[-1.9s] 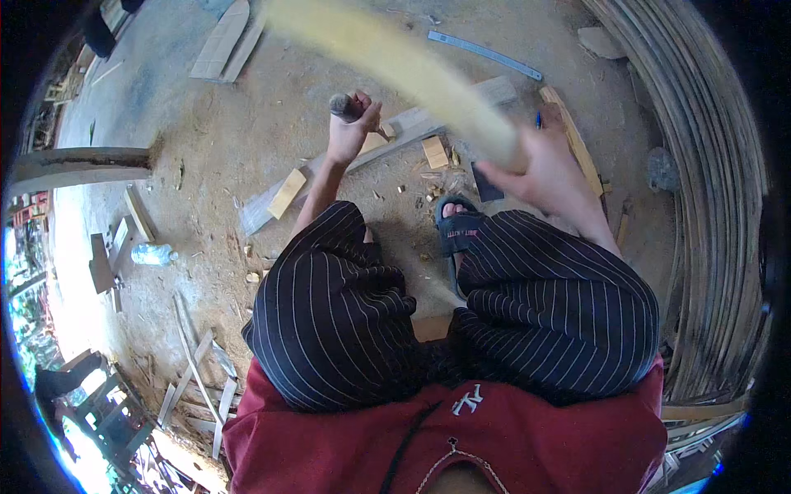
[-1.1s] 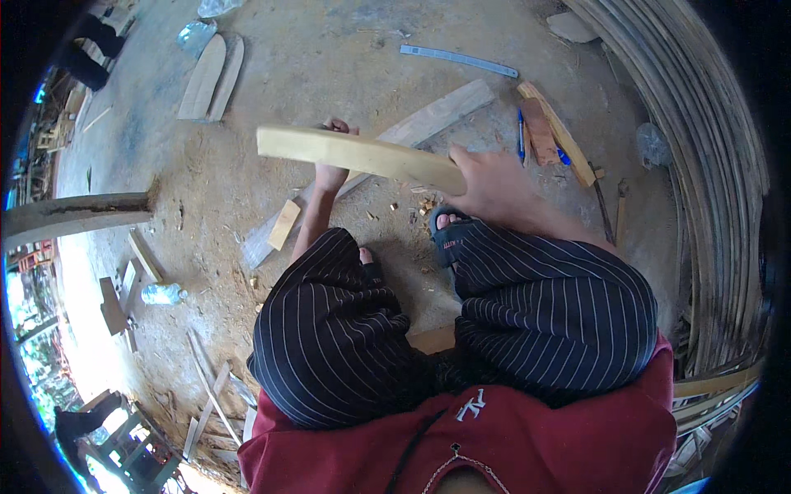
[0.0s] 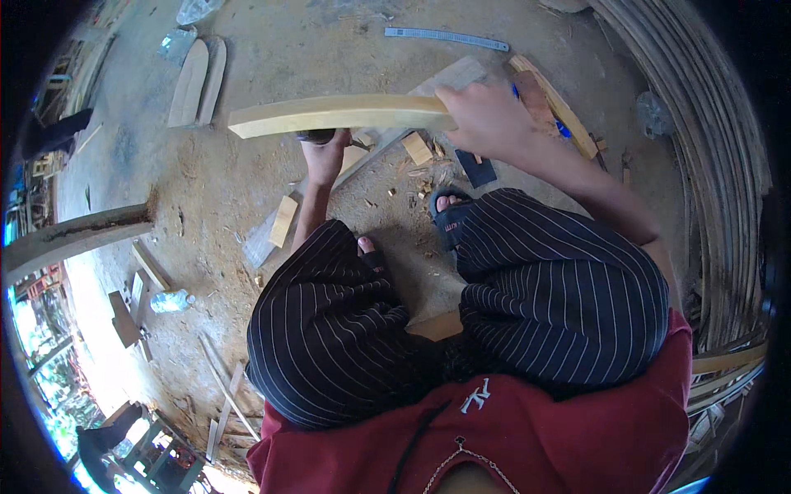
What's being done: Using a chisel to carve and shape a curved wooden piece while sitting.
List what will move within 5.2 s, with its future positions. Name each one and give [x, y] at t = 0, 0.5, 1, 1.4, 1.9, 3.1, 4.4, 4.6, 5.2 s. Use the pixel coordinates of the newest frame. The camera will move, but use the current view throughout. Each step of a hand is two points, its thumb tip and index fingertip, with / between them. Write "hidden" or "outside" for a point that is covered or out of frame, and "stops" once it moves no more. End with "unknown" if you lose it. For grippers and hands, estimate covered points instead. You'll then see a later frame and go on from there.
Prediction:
long pale wooden stick: [340, 112] [313, 38] [343, 110] [312, 68] [345, 124] [361, 81] [428, 156] [436, 145] [437, 145]
chisel with dark wooden handle: [321, 136] [324, 135] [322, 135] [321, 134] [322, 142] [328, 141] [289, 176] [309, 163] [314, 159]
left hand: [346, 122]/[340, 121] [349, 123]/[339, 125] [349, 123]/[343, 128] [350, 124]/[338, 128] [349, 127]/[340, 122] [352, 129]/[342, 134] [264, 170]/[269, 179] [303, 147]/[295, 157] [310, 143]/[299, 152]
right hand: [445, 122]/[449, 98] [445, 109]/[446, 79] [461, 124]/[457, 99] [450, 117]/[449, 84] [458, 137]/[454, 107] [469, 132]/[473, 99] [478, 206]/[482, 185] stops

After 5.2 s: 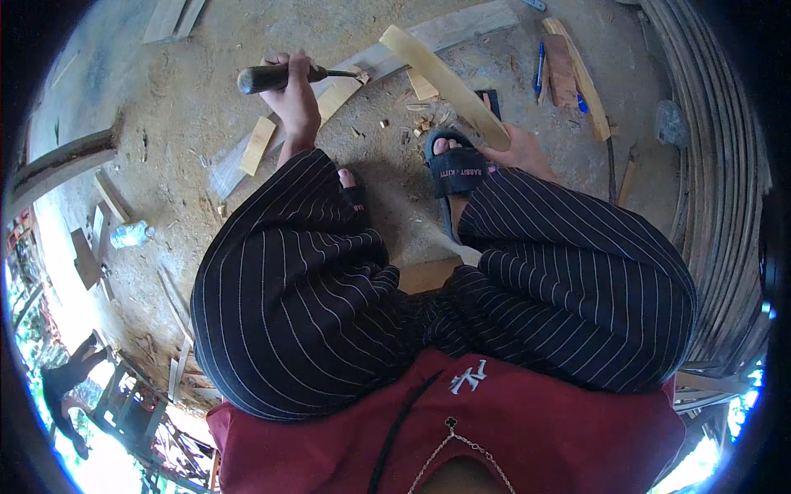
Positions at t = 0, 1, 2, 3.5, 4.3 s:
long pale wooden stick: [447, 83] [444, 85] [344, 43] [338, 54] outside
chisel with dark wooden handle: [303, 74] [300, 78] [306, 69] [299, 77] [301, 54]
left hand: [301, 55]/[286, 64] [307, 58]/[291, 66] [335, 52]/[321, 51] [325, 54]/[306, 46] [324, 41]/[310, 44]
right hand: [483, 151]/[493, 133] [484, 152]/[493, 132] [471, 95]/[488, 56] [455, 104]/[471, 63] [506, 45]/[527, 10]

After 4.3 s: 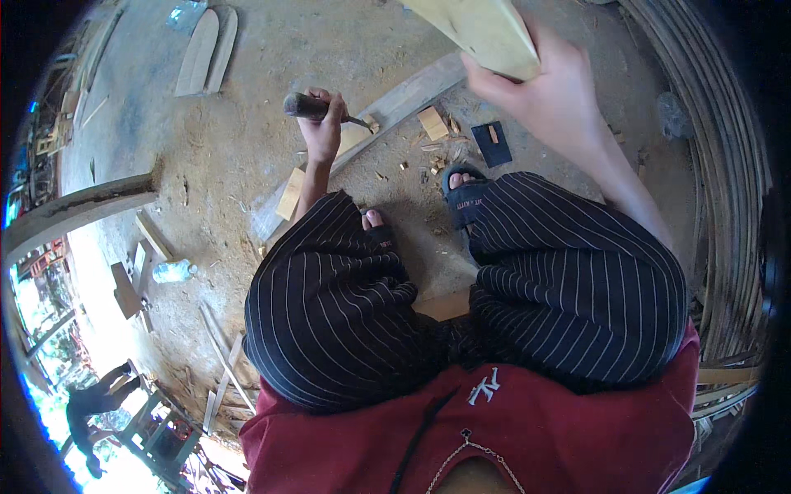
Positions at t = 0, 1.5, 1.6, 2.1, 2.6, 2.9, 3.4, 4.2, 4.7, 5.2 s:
long pale wooden stick: [467, 19] [430, 92] [433, 93] [433, 92] [392, 85] stops
chisel with dark wooden handle: [321, 110] [302, 159] [302, 161] [323, 146] [362, 148] [377, 151] [338, 152] [361, 169] [372, 178] [340, 165]
notched wooden block: [353, 135] [339, 139] [344, 145] [359, 148] [382, 137] [396, 133] [362, 159] [368, 188] [385, 196] [354, 140]
small wood chip: hidden hidden hidden hidden hidden [403, 110] [454, 72] hidden hidden hidden
left hand: [340, 97]/[328, 101] [278, 164]/[286, 161] [280, 160]/[288, 159] [340, 145]/[330, 141] [380, 160]/[361, 140] [403, 162]/[380, 134] [362, 158]/[372, 135] [362, 187]/[397, 157] [400, 212]/[401, 176] [376, 169]/[366, 144]
right hand: [475, 84]/[488, 47] [487, 153]/[501, 136] [488, 151]/[501, 135] [483, 137]/[489, 120] [430, 145]/[432, 123] [413, 128]/[409, 122] [461, 77]/[437, 78] [394, 137]/[406, 144] [435, 104]/[437, 129] [470, 143]/[479, 140]

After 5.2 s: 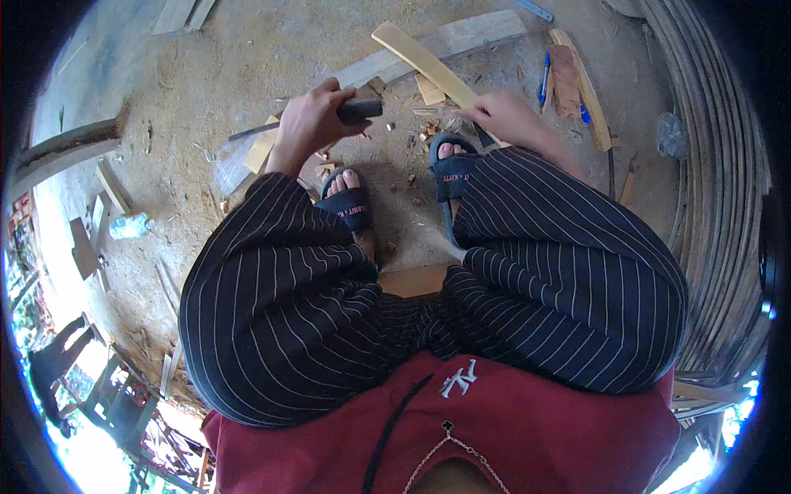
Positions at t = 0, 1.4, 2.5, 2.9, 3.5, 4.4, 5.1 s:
chisel with dark wooden handle: [324, 116] [238, 90] [190, 116] [159, 150] [178, 135] [118, 126] [432, 451]
left hand: [364, 126]/[357, 97] [240, 58]/[246, 73] [277, 96]/[301, 73] [230, 129]/[257, 96] [243, 114]/[273, 98] [189, 75]/[232, 50] [438, 431]/[466, 414]
right hand: [470, 114]/[479, 113] [513, 30]/[446, 86] outside/[260, 93] [206, 28]/[256, 121] [213, 11]/[230, 126] outside/[228, 91] unknown

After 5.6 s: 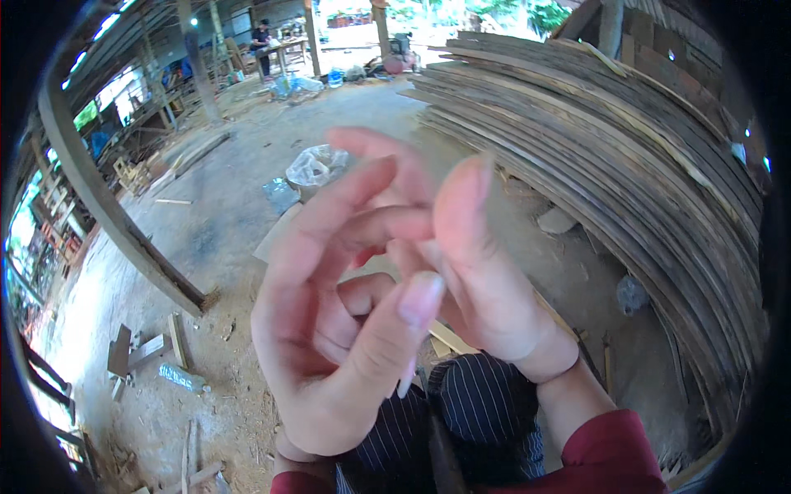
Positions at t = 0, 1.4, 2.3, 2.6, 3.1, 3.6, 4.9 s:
left hand: [420, 299]/[353, 193] [370, 372]/[394, 276] [395, 391]/[406, 282] [405, 373]/[410, 263] [425, 353]/[404, 241] [431, 349]/[387, 239] [453, 360]/[452, 308]
right hand: [508, 166]/[343, 161] [387, 339]/[317, 316] [403, 347]/[317, 297] [402, 348]/[315, 277] [399, 333]/[313, 246] [395, 224]/[329, 189] [408, 271]/[397, 117]

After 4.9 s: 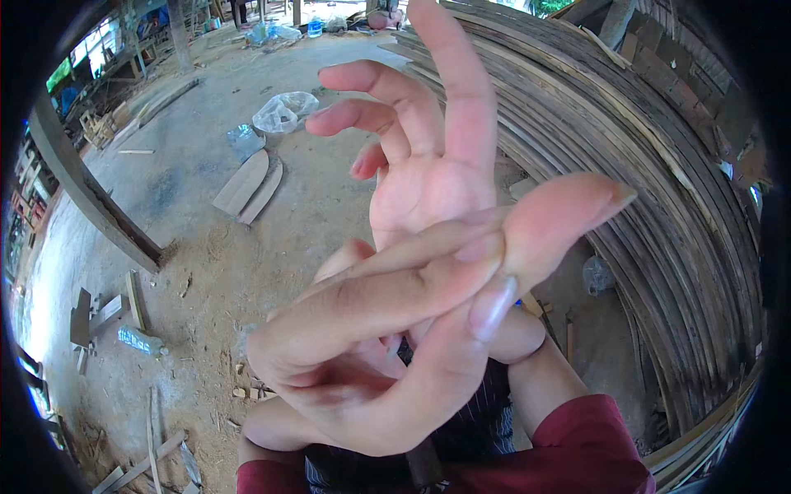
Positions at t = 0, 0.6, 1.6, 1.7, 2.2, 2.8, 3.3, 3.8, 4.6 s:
left hand: [465, 340]/[471, 267] [471, 363]/[482, 285] [480, 383]/[490, 302] [481, 382]/[491, 302] [500, 319]/[496, 244] [491, 342]/[470, 211] [426, 234]/[396, 182] [412, 233]/[387, 172] [374, 188]/[367, 146]
right hand: [417, 206]/[404, 26] [446, 236]/[392, 26] [539, 151]/[430, 8] [539, 141]/[428, 8] [496, 153]/[384, 24] [530, 162]/[331, 49] [499, 129]/[313, 84] [529, 145]/[316, 91] [451, 114]/[305, 105]

